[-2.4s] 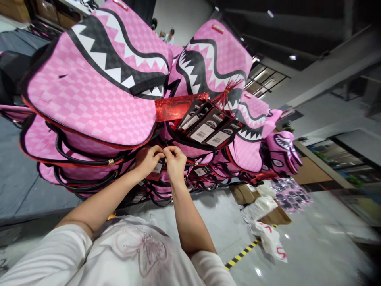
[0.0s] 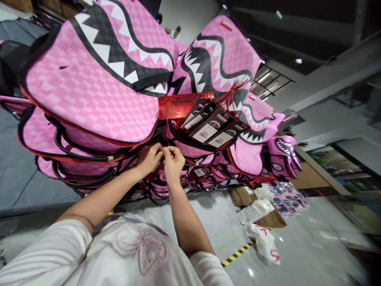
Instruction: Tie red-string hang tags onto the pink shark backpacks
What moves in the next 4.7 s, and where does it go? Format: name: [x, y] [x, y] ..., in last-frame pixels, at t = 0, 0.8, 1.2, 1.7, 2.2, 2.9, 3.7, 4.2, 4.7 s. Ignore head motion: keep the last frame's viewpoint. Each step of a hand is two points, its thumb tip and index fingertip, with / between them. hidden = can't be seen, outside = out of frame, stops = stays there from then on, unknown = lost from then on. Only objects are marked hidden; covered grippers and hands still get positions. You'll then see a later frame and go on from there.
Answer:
left hand: [162, 151]/[163, 153] [165, 154]/[166, 154] [169, 156]/[170, 157] [166, 153]/[167, 154] stops

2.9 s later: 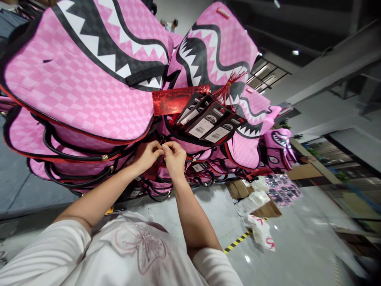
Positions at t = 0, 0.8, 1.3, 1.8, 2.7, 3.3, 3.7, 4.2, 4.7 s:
black hang tag with red string: [154, 164] [156, 164] [156, 163] [156, 158] [148, 158] [146, 157] [149, 156] [147, 157] [143, 160]
left hand: [163, 150]/[161, 153] [163, 151]/[163, 151] [163, 150]/[163, 151] [162, 150]/[164, 152] [165, 148]/[165, 149] [168, 150]/[167, 151] [172, 151]/[170, 150] [170, 150]/[170, 148] [253, 77]/[246, 75]
right hand: [164, 145]/[163, 147] [166, 146]/[165, 148] [167, 146]/[165, 147] [167, 146]/[165, 147] [169, 146]/[168, 148] [172, 146]/[170, 148] [176, 147]/[173, 148] [178, 151]/[176, 152] [237, 95]/[235, 95]

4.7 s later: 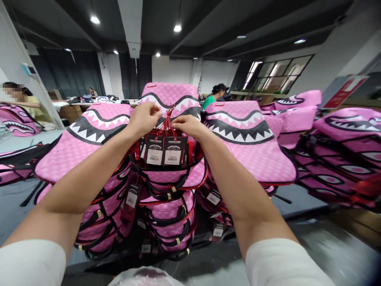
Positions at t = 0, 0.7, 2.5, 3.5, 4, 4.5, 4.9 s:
black hang tag with red string: hidden hidden hidden outside [44, 265] [57, 263] [59, 266]
left hand: [161, 114]/[159, 114] [164, 117]/[162, 115] [127, 189]/[132, 187] [43, 252]/[48, 253] [66, 244]/[70, 244] [75, 242]/[72, 249] [61, 267]/[77, 246]

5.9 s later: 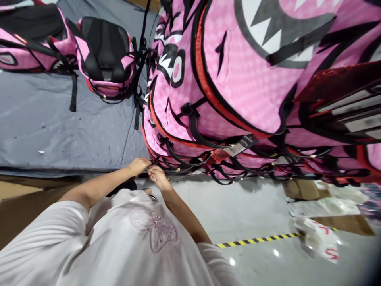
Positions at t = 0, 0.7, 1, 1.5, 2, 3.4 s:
black hang tag with red string: [145, 172] [146, 164] [144, 167] [145, 166] [145, 166] [149, 167]
right hand: [150, 169]/[153, 167] [151, 164]/[153, 166] [152, 162]/[153, 164] [153, 159]/[153, 161] stops

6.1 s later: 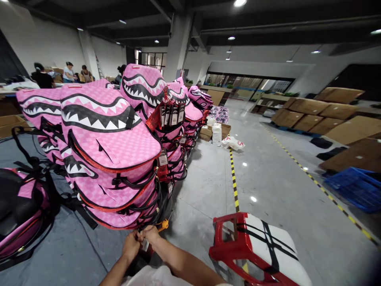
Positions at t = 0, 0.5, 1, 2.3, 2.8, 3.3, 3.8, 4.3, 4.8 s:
black hang tag with red string: [145, 245] [159, 232] [159, 232] [159, 232] hidden hidden hidden hidden hidden
black hang tag with red string: hidden hidden hidden hidden [132, 271] [121, 262] [115, 257] [129, 256] [132, 256]
right hand: [146, 221]/[145, 221] [192, 158]/[193, 161] [176, 101]/[178, 100] [201, 147]/[201, 145] [152, 222]/[148, 225] [138, 237]/[134, 233] [139, 230]/[140, 230] [149, 229]/[148, 233] [142, 246]/[145, 243]

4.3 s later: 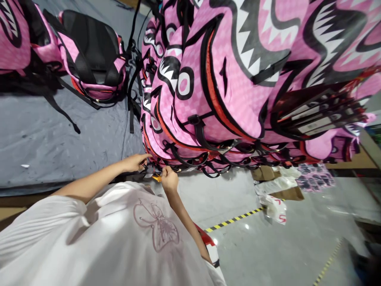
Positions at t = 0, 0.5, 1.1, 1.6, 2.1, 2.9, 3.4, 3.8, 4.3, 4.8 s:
black hang tag with red string: [143, 167] [147, 170] [150, 173] [151, 175] [151, 174] [150, 175] [151, 175] [151, 176] [152, 176] [151, 173]
left hand: [143, 169]/[152, 159] [151, 164]/[152, 164] [155, 165]/[155, 166] stops
right hand: [165, 170]/[161, 171] [156, 173]/[158, 173] [158, 167]/[158, 167] [159, 161]/[158, 163] [157, 161]/[156, 163] [157, 163]/[156, 164] stops

